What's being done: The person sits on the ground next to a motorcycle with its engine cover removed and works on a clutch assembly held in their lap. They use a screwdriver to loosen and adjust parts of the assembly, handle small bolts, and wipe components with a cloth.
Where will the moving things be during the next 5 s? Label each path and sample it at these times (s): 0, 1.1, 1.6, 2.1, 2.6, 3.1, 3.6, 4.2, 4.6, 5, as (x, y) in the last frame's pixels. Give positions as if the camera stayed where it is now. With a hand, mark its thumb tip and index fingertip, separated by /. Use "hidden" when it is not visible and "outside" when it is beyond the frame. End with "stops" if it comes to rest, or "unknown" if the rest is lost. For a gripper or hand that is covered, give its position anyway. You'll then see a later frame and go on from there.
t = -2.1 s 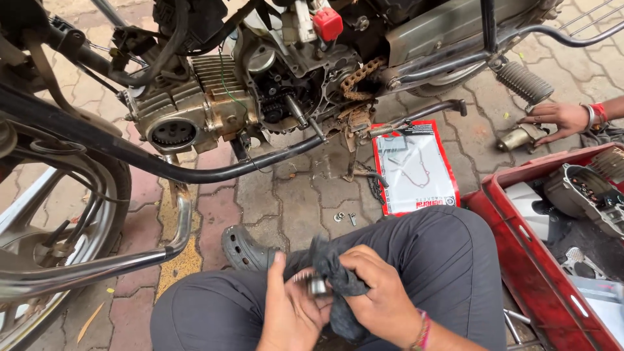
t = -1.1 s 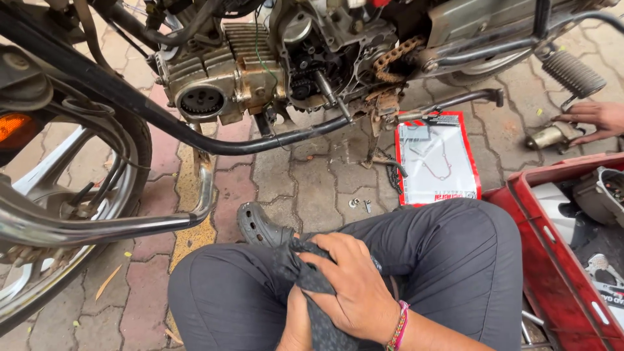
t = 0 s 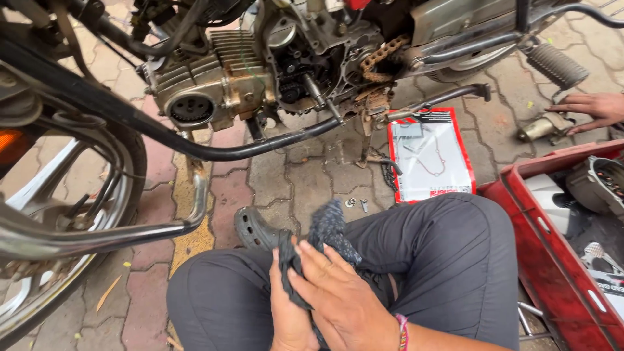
dark patterned cloth: (317, 249) (345, 263) (297, 277) (293, 251) (216, 323) (233, 313) stops
toothed metal gear: hidden (312, 275) (273, 268) (198, 292) (162, 314) (255, 265) (308, 262) (338, 245) (336, 254) (337, 252)
left hand: (274, 255)/(307, 239) (284, 249)/(308, 234) (254, 246)/(295, 236) (172, 261)/(221, 258) (111, 279)/(178, 259) (233, 242)/(262, 235) (287, 231)/(321, 233) (282, 228)/(293, 228) (295, 229)/(296, 225) (307, 234)/(300, 227)
right hand: (315, 300)/(299, 270) (355, 294)/(334, 274) (331, 307)/(302, 295) (331, 225)/(319, 212) (212, 333)/(204, 308) (307, 283)/(303, 249) (312, 295)/(296, 231) (347, 265)/(330, 222) (347, 277)/(322, 236) (344, 276)/(323, 234)

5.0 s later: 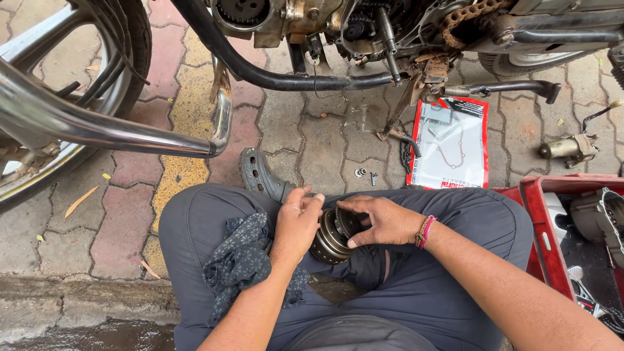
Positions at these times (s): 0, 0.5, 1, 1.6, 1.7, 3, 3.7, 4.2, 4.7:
left hand: (320, 197)/(311, 187) (321, 213)/(317, 194) (329, 240)/(320, 199) (339, 261)/(321, 195) (339, 262)/(320, 195) (339, 263)/(318, 194) (339, 263)/(320, 194) (337, 263)/(324, 200) (337, 262)/(326, 201)
right hand: (351, 248)/(336, 201) (341, 239)/(342, 204) (347, 245)/(336, 202) (362, 246)/(329, 207) (362, 247)/(328, 208) (362, 246)/(325, 207) (347, 234)/(336, 209) (354, 241)/(332, 204) (349, 239)/(336, 202)

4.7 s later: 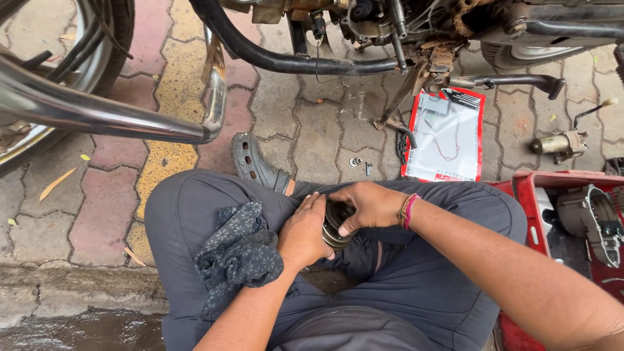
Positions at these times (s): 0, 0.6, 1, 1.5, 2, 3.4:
left hand: (330, 259)/(320, 197) (332, 258)/(320, 196) (332, 259)/(319, 195) (330, 259)/(320, 196) (338, 218)/(320, 193) (336, 252)/(314, 186)
right hand: (344, 236)/(331, 197) (353, 240)/(330, 194) (338, 217)/(334, 197) (345, 240)/(326, 197) stops

